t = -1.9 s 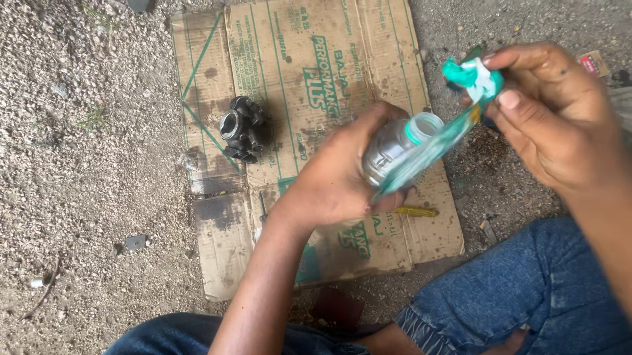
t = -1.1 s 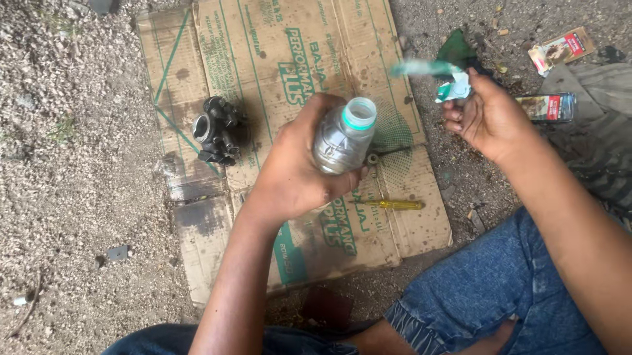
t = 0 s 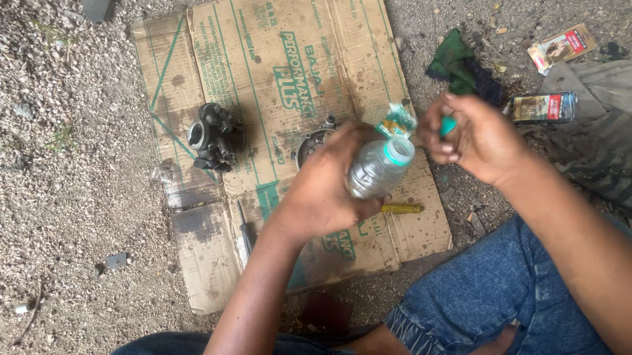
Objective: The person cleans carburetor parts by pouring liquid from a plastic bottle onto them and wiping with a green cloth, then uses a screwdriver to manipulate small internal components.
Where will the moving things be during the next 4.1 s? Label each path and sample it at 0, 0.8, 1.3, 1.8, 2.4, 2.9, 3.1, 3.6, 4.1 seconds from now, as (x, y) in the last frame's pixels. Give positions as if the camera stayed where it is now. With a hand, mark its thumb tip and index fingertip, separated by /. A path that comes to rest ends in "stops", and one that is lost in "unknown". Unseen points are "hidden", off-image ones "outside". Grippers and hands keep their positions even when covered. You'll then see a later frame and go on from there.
clear plastic bottle: (375, 171) (382, 179) (364, 161) (359, 160) (360, 161) (369, 153) (340, 160) (283, 145) (306, 127)
teal bottle cap: (447, 125) outside (488, 66) (399, 124) (382, 143) (383, 134) (342, 97) (269, 79) (274, 110)
green and white plastic wrapper: (397, 121) outside (518, 122) (391, 198) (391, 198) (394, 199) (396, 198) hidden hidden
left hand: (376, 205)/(381, 141) (381, 211)/(388, 150) (368, 189)/(364, 131) (360, 190)/(356, 131) (354, 188)/(351, 134) (363, 175)/(357, 127) (371, 165)/(339, 112) (318, 131)/(271, 89) (355, 140)/(281, 96)
right hand: (454, 97)/(440, 136) (568, 24)/(572, 11) (470, 68)/(457, 57) (387, 136)/(371, 103) (388, 149)/(371, 132) (384, 123)/(399, 139) (389, 157)/(391, 158) (405, 180)/(406, 173) (374, 166)/(320, 202)

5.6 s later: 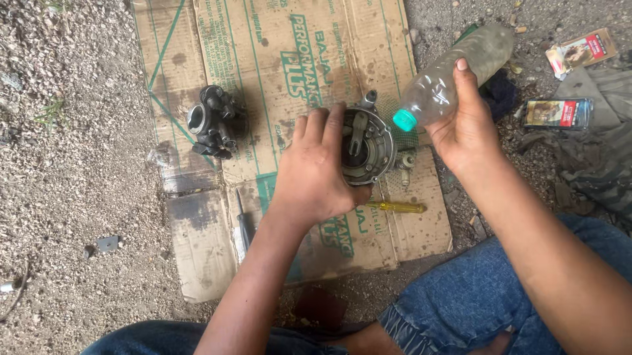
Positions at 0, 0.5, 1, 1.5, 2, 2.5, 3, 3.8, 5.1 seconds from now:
clear plastic bottle: (456, 74) (462, 65) (475, 59) (475, 59) (474, 59) (474, 60) (473, 59) (466, 73) (487, 35)
teal bottle cap: (404, 120) (393, 124) (394, 121) (394, 119) (392, 118) (393, 117) (391, 119) (407, 111) (515, 4)
round metal carburetor housing: (362, 145) (359, 147) (361, 147) (361, 146) (360, 146) (361, 146) (359, 146) (317, 133) (324, 138)
left hand: (364, 191)/(334, 101) (362, 192)/(334, 102) (360, 192)/(334, 104) (359, 191)/(333, 103) (358, 191)/(333, 104) (358, 188)/(332, 102) (356, 189)/(332, 102) (344, 162)/(274, 109) (339, 172)/(297, 103)
right hand: (465, 64)/(445, 65) (462, 64)/(453, 56) (469, 62)/(466, 51) (472, 60)/(470, 48) (471, 63)/(471, 48) (473, 59)/(473, 49) (469, 61)/(466, 49) (483, 59)/(457, 63) (497, 35)/(450, 65)

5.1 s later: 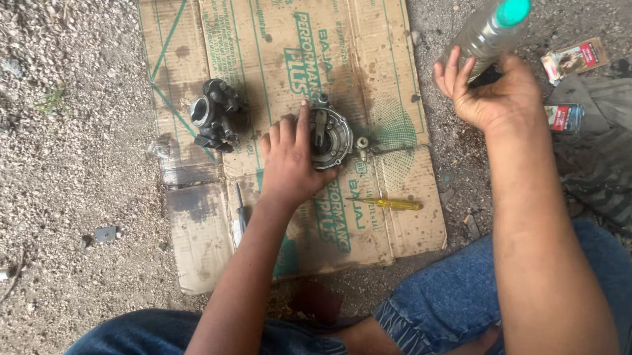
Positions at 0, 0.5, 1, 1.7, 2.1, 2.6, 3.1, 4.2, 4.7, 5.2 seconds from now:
clear plastic bottle: (486, 41) (467, 46) stops
teal bottle cap: (512, 12) (496, 11) stops
yellow-handled screwdriver: (389, 203) (379, 205) (356, 140) (350, 144) (349, 144) hidden hidden hidden hidden hidden
left hand: (339, 171)/(301, 102) (340, 179)/(302, 101) (351, 168)/(286, 112) (347, 170)/(286, 116) (347, 168)/(287, 112) (347, 174)/(288, 118) (346, 176)/(290, 116) (347, 176)/(292, 119) (346, 171)/(289, 111) (345, 172)/(292, 112)
right hand: (496, 42)/(450, 69) (388, 205)/(396, 185) (377, 167)/(364, 140) (369, 169)/(358, 149) (372, 172)/(358, 146) (373, 174)/(358, 152) (370, 167)/(358, 144) (368, 168)/(359, 144) (371, 178)/(358, 147) (367, 178)/(355, 149)

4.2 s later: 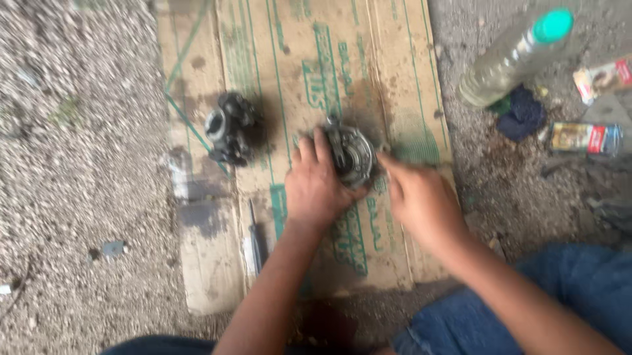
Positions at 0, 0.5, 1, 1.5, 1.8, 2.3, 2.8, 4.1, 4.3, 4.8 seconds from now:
right hand: (392, 180)/(382, 155) (394, 191)/(381, 158) (391, 191)/(380, 161) (389, 191)/(375, 154) (389, 187)/(378, 160) (390, 189)/(377, 157) (396, 194)/(382, 157) (390, 184)/(380, 150) (385, 175)/(375, 148) (390, 185)/(378, 147)

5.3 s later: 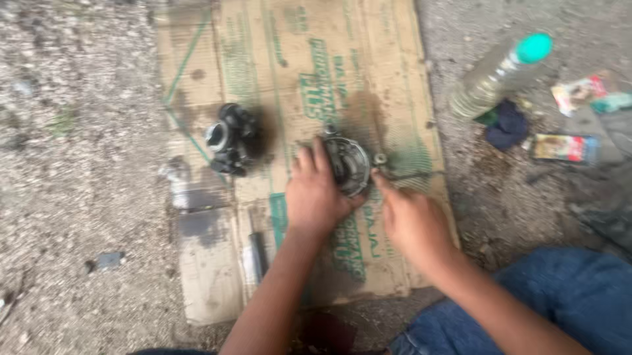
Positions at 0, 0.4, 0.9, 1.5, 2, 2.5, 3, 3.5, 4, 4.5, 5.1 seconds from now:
clear plastic bottle: (495, 79) (495, 79) (495, 79) (495, 79) (495, 79) (495, 79) (495, 79) (495, 79) (498, 78) (496, 94) (436, 92)
teal bottle cap: (533, 48) (533, 48) (533, 48) (533, 48) (533, 48) (533, 48) (533, 48) (533, 48) (535, 52) (437, 113) (373, 147)
yellow-handled screwdriver: hidden hidden hidden hidden hidden hidden (377, 188) (448, 217) stops
right hand: (389, 202)/(375, 172) (380, 192)/(371, 165) (385, 206)/(376, 177) (383, 203)/(374, 172) (387, 204)/(376, 172) (385, 192)/(375, 164) (395, 211)/(381, 185) (490, 125)/(469, 143) (525, 81)/(466, 65) (505, 81)/(484, 80) (406, 110)/(455, 74)

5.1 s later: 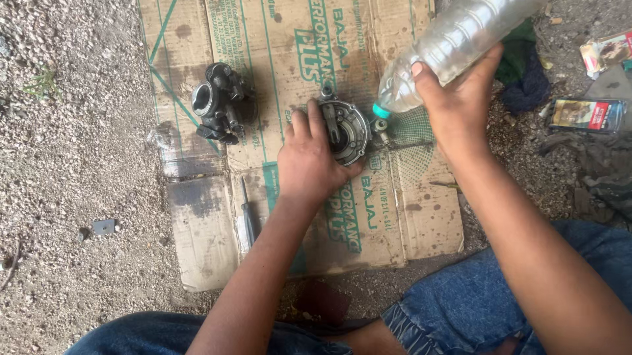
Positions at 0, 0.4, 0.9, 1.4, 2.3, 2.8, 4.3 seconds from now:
clear plastic bottle: (456, 47) (447, 48) (438, 49) (431, 52) (422, 62) (420, 66) (424, 62)
teal bottle cap: (381, 110) (383, 109) (380, 109) (377, 108) (377, 121) (379, 125) (372, 109)
right hand: (419, 72)/(477, 30) (413, 72)/(473, 26) (410, 72)/(479, 23) (407, 74)/(481, 23) (397, 79)/(454, 28) (395, 83)/(450, 30) (402, 82)/(485, 29)

